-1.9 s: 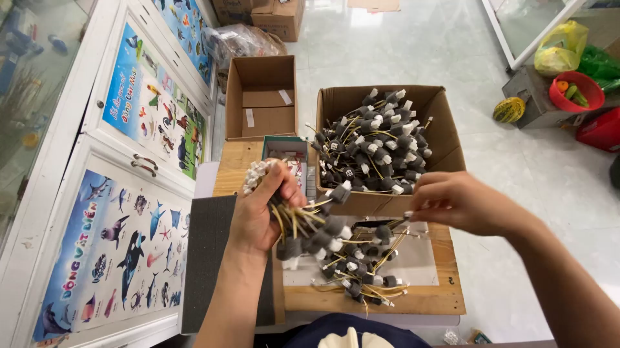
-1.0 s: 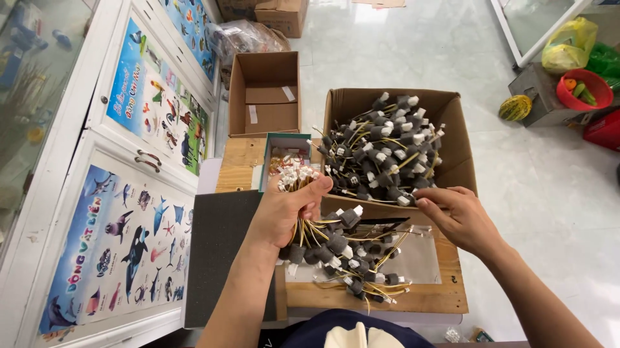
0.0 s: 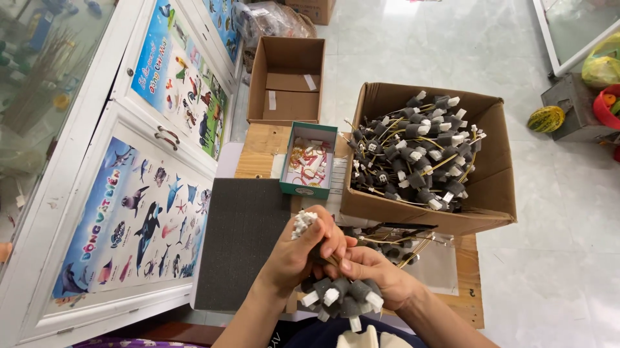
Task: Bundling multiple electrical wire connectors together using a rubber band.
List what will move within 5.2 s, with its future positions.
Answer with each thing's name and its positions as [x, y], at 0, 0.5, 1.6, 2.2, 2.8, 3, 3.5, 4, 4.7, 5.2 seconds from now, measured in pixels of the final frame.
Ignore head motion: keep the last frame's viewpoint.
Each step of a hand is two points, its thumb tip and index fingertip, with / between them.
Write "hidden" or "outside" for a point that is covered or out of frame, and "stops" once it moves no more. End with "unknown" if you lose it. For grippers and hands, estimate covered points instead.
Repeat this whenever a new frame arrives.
bundle of foam-wrapped wire connectors: [329, 263] [349, 264] [404, 238] [401, 240] [376, 234] [372, 234] [392, 237] [367, 241] [385, 241] [379, 240]
yellow rubber band: hidden hidden hidden hidden [328, 182] [348, 204] [356, 223] [349, 211] [354, 218] [363, 227]
left hand: [318, 221]/[326, 238] [323, 195]/[331, 191] [310, 183]/[311, 181] [308, 193]/[311, 190] [328, 192]/[327, 179] [348, 208]/[344, 189] [355, 226]/[349, 197] [353, 211]/[351, 212] [347, 220]/[344, 201] [355, 232]/[359, 225]
right hand: [344, 262]/[334, 271] [350, 267]/[343, 274] [407, 235]/[400, 250] [401, 237]/[395, 254] [381, 225]/[368, 238] [377, 227]/[366, 241] [400, 233]/[391, 245] [367, 242]/[352, 244] [383, 237]/[375, 247] [380, 238]/[369, 246]

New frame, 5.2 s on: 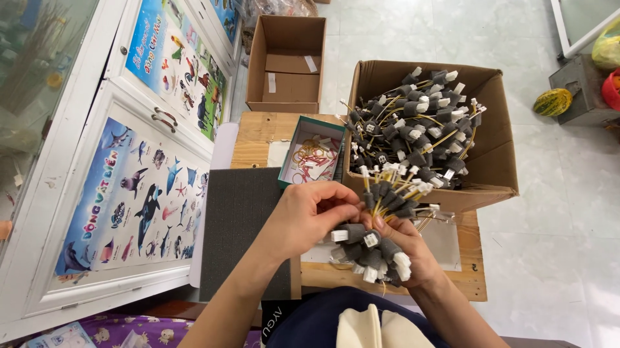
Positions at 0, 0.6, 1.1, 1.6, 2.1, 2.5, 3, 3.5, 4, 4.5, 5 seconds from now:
bundle of foam-wrapped wire connectors: [378, 220] [369, 225] [376, 234] [379, 238] [388, 219] [323, 262] [342, 234] [357, 199] [350, 204] [349, 199] [291, 225]
yellow rubber band: [361, 207] hidden hidden [361, 239] [346, 229] [341, 199] [328, 191] [314, 183] [316, 184] [348, 198] hidden
left hand: [354, 211]/[358, 205] [359, 286]/[360, 267] [329, 216]/[337, 221] [344, 240]/[357, 240] [311, 257]/[302, 247] [380, 139]/[376, 137] [317, 155]/[348, 130] [318, 184]/[265, 143] [317, 181]/[269, 143] [337, 196]/[321, 156] [267, 210]/[267, 204]
right hand: [379, 218]/[367, 227] [370, 234]/[356, 221] [371, 240]/[358, 233] [379, 246]/[369, 247] [391, 220]/[366, 206] [350, 263]/[335, 255] [367, 219]/[356, 215] [360, 203]/[347, 204] [350, 209]/[337, 211] [351, 204]/[342, 209] [376, 149]/[372, 144]

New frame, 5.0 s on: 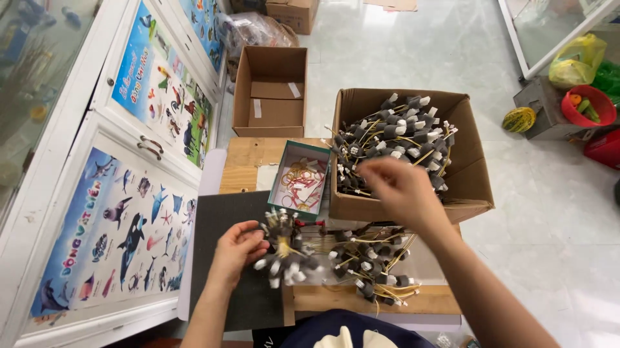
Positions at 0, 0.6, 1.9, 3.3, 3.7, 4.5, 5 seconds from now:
bundle of foam-wrapped wire connectors: [284, 248] [326, 246] stops
bundle of foam-wrapped wire connectors: hidden [341, 153] [324, 160] [340, 145] [348, 163] [337, 140] [316, 139]
left hand: [259, 234]/[259, 228] [353, 153]/[349, 137] [347, 130]/[348, 138] [364, 120]/[362, 136] [363, 126]/[360, 133] [315, 97]/[337, 98] [283, 98]/[311, 104]
right hand: [365, 174]/[361, 168] [354, 160]/[351, 143] [387, 148]/[358, 132] [376, 163]/[373, 142] [396, 150]/[397, 119] [356, 183]/[345, 164] [347, 166]/[341, 135]

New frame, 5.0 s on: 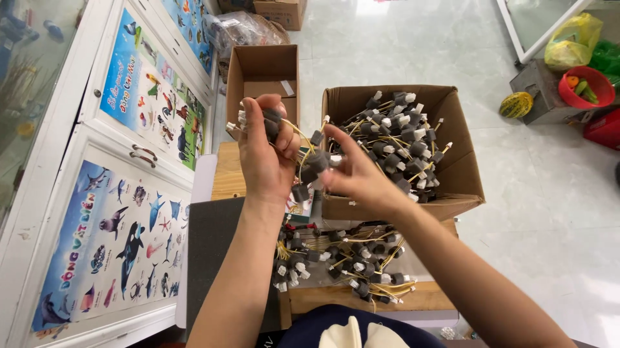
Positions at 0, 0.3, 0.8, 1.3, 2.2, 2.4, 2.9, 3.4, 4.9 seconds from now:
bundle of foam-wrapped wire connectors: [289, 143] [271, 139] [263, 146] [313, 165] [356, 170] [348, 162] [319, 163] [321, 165] [304, 159]
left hand: [249, 105]/[280, 108] [237, 113]/[265, 111] [221, 117]/[243, 118] [292, 116]/[308, 138] [386, 142]/[386, 135] [361, 128]/[366, 146] [333, 118]/[326, 131] [337, 125]/[342, 132] [283, 118]/[304, 124]
right hand: [324, 167]/[318, 135] [335, 178]/[325, 160] [379, 156]/[379, 159] [383, 143]/[392, 133] [424, 151]/[426, 161] [382, 165]/[379, 158] [367, 169]/[368, 150] [349, 143]/[347, 126] [368, 139]/[360, 140]

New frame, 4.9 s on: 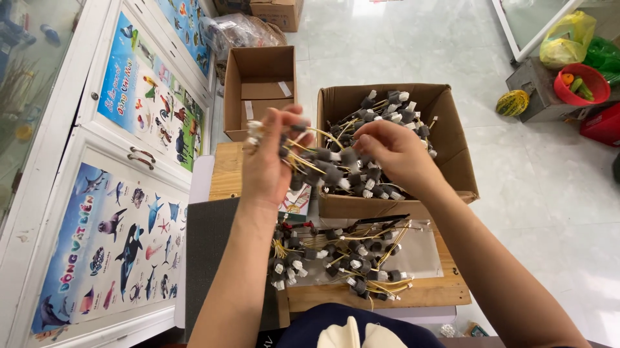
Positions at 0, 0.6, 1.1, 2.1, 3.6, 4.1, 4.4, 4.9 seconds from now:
bundle of foam-wrapped wire connectors: [298, 157] [284, 171] [345, 160] [314, 142] [336, 158] [341, 171] [328, 176] [326, 174]
left hand: [277, 116]/[298, 122] [285, 124]/[290, 124] [361, 113]/[365, 123] [301, 92]/[310, 97] [339, 115]/[344, 127] [343, 119]/[347, 126] [345, 123]/[349, 117] [323, 121]/[329, 126]
right hand: [363, 136]/[355, 137] [364, 125]/[368, 121] [381, 145]/[382, 132] [404, 139]/[399, 118] [388, 135]/[384, 120] [398, 126]/[376, 128] [425, 111]/[406, 112] [378, 144]/[358, 162]

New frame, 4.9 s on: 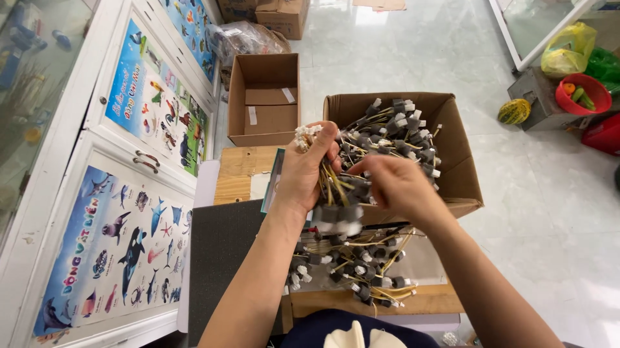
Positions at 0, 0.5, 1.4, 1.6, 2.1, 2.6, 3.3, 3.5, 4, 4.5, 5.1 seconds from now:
bundle of foam-wrapped wire connectors: [326, 181] [313, 183] [323, 192] [340, 194] [351, 187] [312, 174] [321, 190] [318, 194] [308, 199] [321, 178] [331, 176]
left hand: [324, 129]/[330, 134] [316, 136]/[327, 138] [347, 141]/[346, 151] [371, 148]/[373, 147] [365, 139]/[371, 144] [308, 123]/[314, 119] [329, 145]/[334, 146] [321, 147]/[327, 145] [318, 152]/[322, 148] [325, 135]/[331, 143] [346, 134]/[353, 133]
right hand: [377, 152]/[358, 170] [335, 182]/[333, 195] [411, 152]/[414, 142] [410, 144]/[409, 142] [386, 145]/[374, 143] [396, 168]/[386, 163] [356, 185]/[355, 176] [350, 174]/[347, 168] [350, 163]/[355, 159] [366, 178]/[367, 172] [347, 176]/[341, 174]

